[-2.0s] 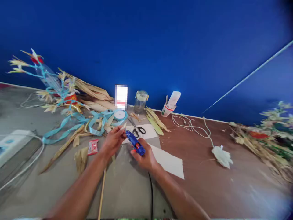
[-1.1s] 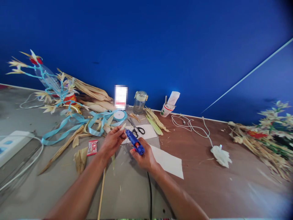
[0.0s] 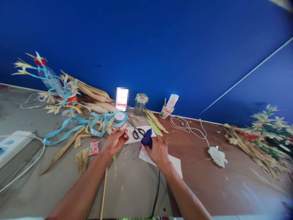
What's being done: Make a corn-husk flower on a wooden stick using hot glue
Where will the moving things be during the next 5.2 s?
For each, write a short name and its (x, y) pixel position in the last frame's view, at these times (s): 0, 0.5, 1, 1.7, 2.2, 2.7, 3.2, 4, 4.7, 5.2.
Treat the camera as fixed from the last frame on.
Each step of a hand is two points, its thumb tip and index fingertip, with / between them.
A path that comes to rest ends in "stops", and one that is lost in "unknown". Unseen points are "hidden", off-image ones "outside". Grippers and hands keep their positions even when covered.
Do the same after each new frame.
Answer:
blue hot glue gun: (147, 139) (152, 147) stops
small corn-husk flower: (123, 129) (126, 129) (128, 129) (129, 131) (131, 130) (129, 129) (119, 121) (121, 129) (109, 121) (109, 121)
left hand: (126, 129)/(124, 130) (128, 131)/(125, 132) (130, 131)/(127, 134) (131, 132)/(129, 135) (132, 133)/(131, 136) (130, 131)/(128, 134) (122, 126)/(121, 126) (124, 128)/(123, 128) (111, 122)/(110, 123) (111, 122)/(110, 123)
right hand: (146, 145)/(151, 142) (148, 136)/(144, 134) (130, 131)/(129, 130) (129, 132)/(129, 134) (132, 130)/(132, 132) (134, 130)/(131, 128) (142, 125)/(141, 125) (129, 134)/(127, 132) (119, 142)/(119, 142) (117, 143)/(119, 140)

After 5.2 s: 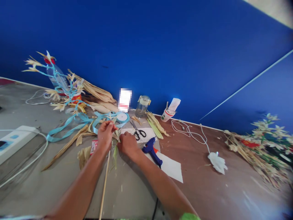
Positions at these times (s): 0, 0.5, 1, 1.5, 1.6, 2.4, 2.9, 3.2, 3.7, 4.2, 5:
small corn-husk flower: (112, 121) (114, 120) (116, 122) (115, 121) (116, 121) (124, 128) (122, 127) (120, 126) (127, 129) (129, 131) (119, 125)
pale green corn-husk strip: (115, 155) (115, 155) (115, 155) (121, 149) (121, 148) (133, 133) (129, 135) (128, 135) (134, 138) (138, 131) (124, 126)
left hand: (114, 122)/(113, 123) (116, 123)/(116, 123) (118, 123)/(117, 124) (119, 124)/(118, 125) (119, 124)/(118, 125) (129, 130)/(128, 131) (125, 126)/(125, 130) (123, 126)/(124, 131) (132, 132)/(129, 136) (134, 134)/(131, 138) (123, 127)/(124, 131)
right hand: (119, 143)/(121, 140) (127, 135)/(128, 138) (115, 157)/(117, 153) (121, 152)/(124, 150) (119, 155)/(122, 151) (132, 136)/(133, 140) (129, 141)/(131, 144) (131, 141)/(132, 144) (132, 136)/(133, 140) (140, 130)/(140, 133) (137, 136)/(140, 133)

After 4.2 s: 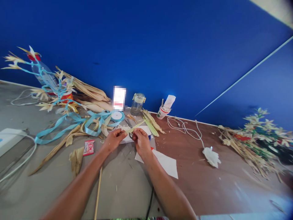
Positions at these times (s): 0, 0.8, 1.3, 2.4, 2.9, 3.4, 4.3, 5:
black-handled scissors: (132, 130) (132, 130) (133, 130) (128, 144) (126, 141) (126, 140) (128, 141) (128, 143)
small corn-husk flower: (123, 130) (113, 124) (112, 124) (114, 125) (116, 126) (116, 126) (115, 126) (113, 126)
pale green corn-husk strip: (130, 130) (117, 125) (118, 124) (120, 125) (123, 125) (123, 125) (121, 128) (119, 129)
left hand: (128, 133)/(125, 137) (117, 126)/(118, 130) (119, 127)/(119, 126) (120, 127)/(119, 127) (121, 129)/(120, 130) (121, 130)/(120, 131) (121, 128)/(119, 131) (119, 127)/(116, 130)
right hand: (134, 129)/(135, 132) (133, 135)/(136, 132) (135, 133)/(135, 130) (124, 148)/(123, 145) (120, 145)/(120, 141) (123, 144)/(121, 141) (125, 145)/(123, 143) (125, 149)/(124, 146)

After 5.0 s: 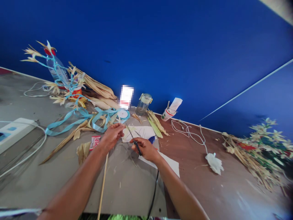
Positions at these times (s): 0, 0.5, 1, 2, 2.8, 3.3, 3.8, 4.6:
black-handled scissors: (135, 142) (134, 142) (137, 141) (137, 131) (144, 127) (142, 126) (127, 135) (131, 132)
small corn-husk flower: (121, 123) (122, 124) (122, 123) (120, 122) (127, 127) (124, 125) (123, 125) (125, 125)
pale green corn-husk strip: (127, 127) (128, 128) (127, 128) (126, 129) (133, 125) (132, 122) stops
left hand: (127, 125)/(123, 128) (127, 125)/(124, 129) (127, 126)/(124, 129) (126, 123)/(123, 124) (133, 130)/(130, 132) (131, 127)/(127, 128) (128, 125)/(125, 126) (131, 127)/(128, 127)
right hand: (131, 147)/(130, 144) (131, 149)/(130, 146) (132, 145)/(132, 143) (132, 131)/(131, 129) (139, 127)/(143, 122) (138, 128)/(140, 124) (125, 138)/(125, 133) (128, 134)/(128, 131)

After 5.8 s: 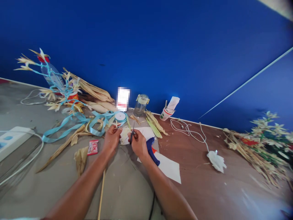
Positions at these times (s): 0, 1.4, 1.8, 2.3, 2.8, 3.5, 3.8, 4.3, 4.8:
small corn-husk flower: (117, 126) (112, 120) (113, 119) (115, 121) (118, 124) (123, 129) (123, 129) (123, 129) (117, 125)
left hand: (124, 128)/(122, 125) (114, 124)/(116, 122) (114, 124)/(117, 123) (116, 125)/(119, 125) unknown
right hand: (129, 133)/(130, 131) (135, 136)/(137, 133) (132, 133)/(133, 133) (126, 131)/(124, 132) (132, 129)/(131, 130) (134, 131)/(127, 130) (134, 132)/(127, 128) (132, 133)/(127, 127) (138, 127)/(132, 122)

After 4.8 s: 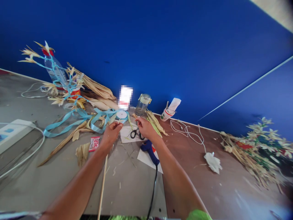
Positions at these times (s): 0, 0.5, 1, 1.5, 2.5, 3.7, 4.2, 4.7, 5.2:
small corn-husk flower: (119, 122) (120, 122) (123, 124) (128, 126) (129, 130) (130, 126) stops
left hand: (124, 124)/(122, 126) (124, 126)/(123, 126) (127, 125)/(125, 126) (129, 129)/(128, 129) (134, 132)/(132, 133) (132, 127)/(131, 129) (133, 129)/(131, 130) stops
right hand: (139, 126)/(134, 121) (128, 136)/(127, 137) (133, 131)/(132, 129) (134, 133)/(133, 127) (137, 130)/(136, 124) (136, 125)/(135, 127) stops

